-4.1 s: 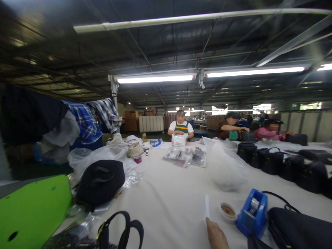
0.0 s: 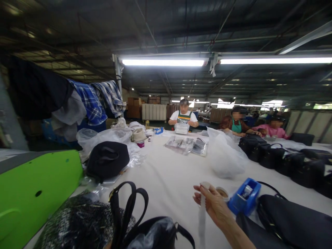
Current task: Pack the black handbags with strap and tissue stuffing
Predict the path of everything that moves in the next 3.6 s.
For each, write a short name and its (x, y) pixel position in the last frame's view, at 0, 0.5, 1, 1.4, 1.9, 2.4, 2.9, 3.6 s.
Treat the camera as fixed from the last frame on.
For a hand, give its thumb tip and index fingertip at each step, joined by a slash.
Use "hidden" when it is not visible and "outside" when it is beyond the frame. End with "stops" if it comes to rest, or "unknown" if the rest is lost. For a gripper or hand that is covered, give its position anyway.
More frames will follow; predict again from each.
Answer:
folded black shoulder strap: hidden hidden hidden (143, 226) (144, 223) (139, 221) (136, 219) (136, 211)
white serrated tie strip: (202, 211) (203, 213) (168, 205) (112, 243) (116, 239) (113, 245) outside outside
right hand: (200, 187)/(200, 187) (195, 191)/(194, 196) (173, 207)/(172, 211) (124, 243)/(127, 246) (125, 242)/(125, 237) (126, 248)/(125, 234) outside/(122, 239) outside

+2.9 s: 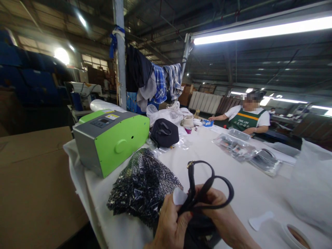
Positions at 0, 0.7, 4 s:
black handbag: (200, 232) (208, 221) hidden
folded black shoulder strap: (201, 190) (204, 185) (209, 185)
white serrated tie strip: (179, 197) (198, 228) (195, 207)
left hand: (184, 213)/(183, 192) (189, 205)/(191, 199) unknown
right hand: (190, 205)/(191, 196) (209, 233)/(193, 228) (196, 229)/(190, 227)

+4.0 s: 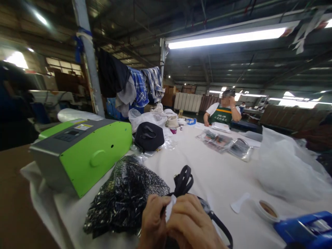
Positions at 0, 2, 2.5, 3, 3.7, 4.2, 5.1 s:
black handbag: hidden hidden hidden (188, 225) (183, 228) (185, 231) (191, 236)
folded black shoulder strap: (183, 183) hidden (194, 190) (173, 176) (162, 169) (177, 180) (177, 183)
white serrated tie strip: (170, 207) hidden (180, 212) (159, 205) (148, 202) (157, 214) (165, 224)

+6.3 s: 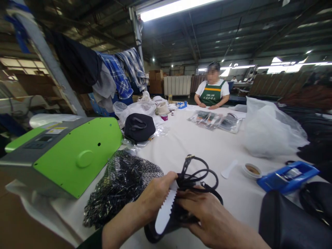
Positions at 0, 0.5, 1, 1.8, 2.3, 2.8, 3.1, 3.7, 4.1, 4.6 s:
black handbag: (181, 216) (181, 209) (178, 211) (177, 212) (178, 208) (181, 207) stops
folded black shoulder strap: (195, 178) (194, 183) (196, 181) (193, 189) (190, 188) (194, 192) (192, 195) (196, 195) (192, 196) hidden
white serrated tie strip: (167, 205) (172, 205) (180, 191) (185, 206) (181, 202) (183, 212) (181, 216) (180, 213) hidden hidden
left hand: (174, 191)/(180, 186) (178, 202)/(180, 204) (182, 190)/(187, 185) (176, 197)/(177, 199) (173, 196)/(180, 199) (188, 197)/(193, 200) (181, 206)/(179, 210) (193, 205)/(194, 204) (185, 202)/(182, 210) (192, 196)/(192, 201)
right hand: (189, 216)/(177, 210) (207, 208)/(198, 203) (201, 207)/(195, 206) (186, 230)/(186, 218) (189, 227)/(187, 219) (186, 229)/(186, 216) (184, 234)/(188, 222) (183, 234)/(184, 216) (181, 234)/(189, 221) (184, 233)/(192, 226)

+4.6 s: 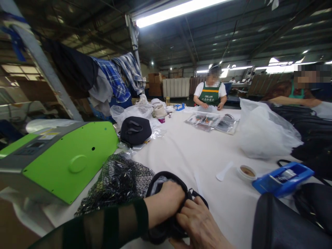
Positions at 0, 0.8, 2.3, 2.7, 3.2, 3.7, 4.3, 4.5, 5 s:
black handbag: (170, 211) (167, 210) (165, 204) (157, 207) (158, 205) (159, 204) (162, 205) (165, 202) (165, 203)
left hand: (184, 200)/(183, 205) (159, 194)/(165, 192) outside/(158, 223) (166, 226)/(165, 192) (142, 218)/(141, 198) (151, 213)/(146, 189) (149, 212)/(148, 195) (151, 209)/(152, 193) (155, 211)/(153, 203)
right hand: (172, 239)/(181, 231) (175, 230)/(181, 229) (180, 222)/(174, 229) (170, 192)/(168, 195) (173, 195)/(164, 194) (153, 198)/(146, 200) (161, 199)/(161, 202) (159, 197)/(158, 198) (162, 195)/(163, 199)

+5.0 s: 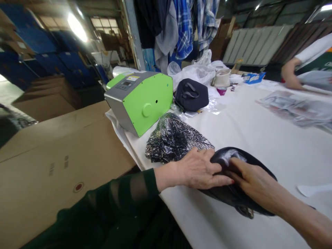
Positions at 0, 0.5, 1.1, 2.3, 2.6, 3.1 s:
black handbag: (238, 181) (242, 180) (244, 182) (254, 188) (248, 185) (248, 185)
left hand: (232, 184)/(220, 173) (230, 200)/(225, 170) (242, 182)/(247, 183) (235, 170)/(250, 172) (231, 167)/(233, 164) (239, 177)/(248, 179)
right hand: (229, 170)/(231, 175) (280, 193)/(267, 187) (269, 180)/(258, 183) (300, 191)/(288, 181) (293, 184)/(278, 175) (294, 187)/(277, 179)

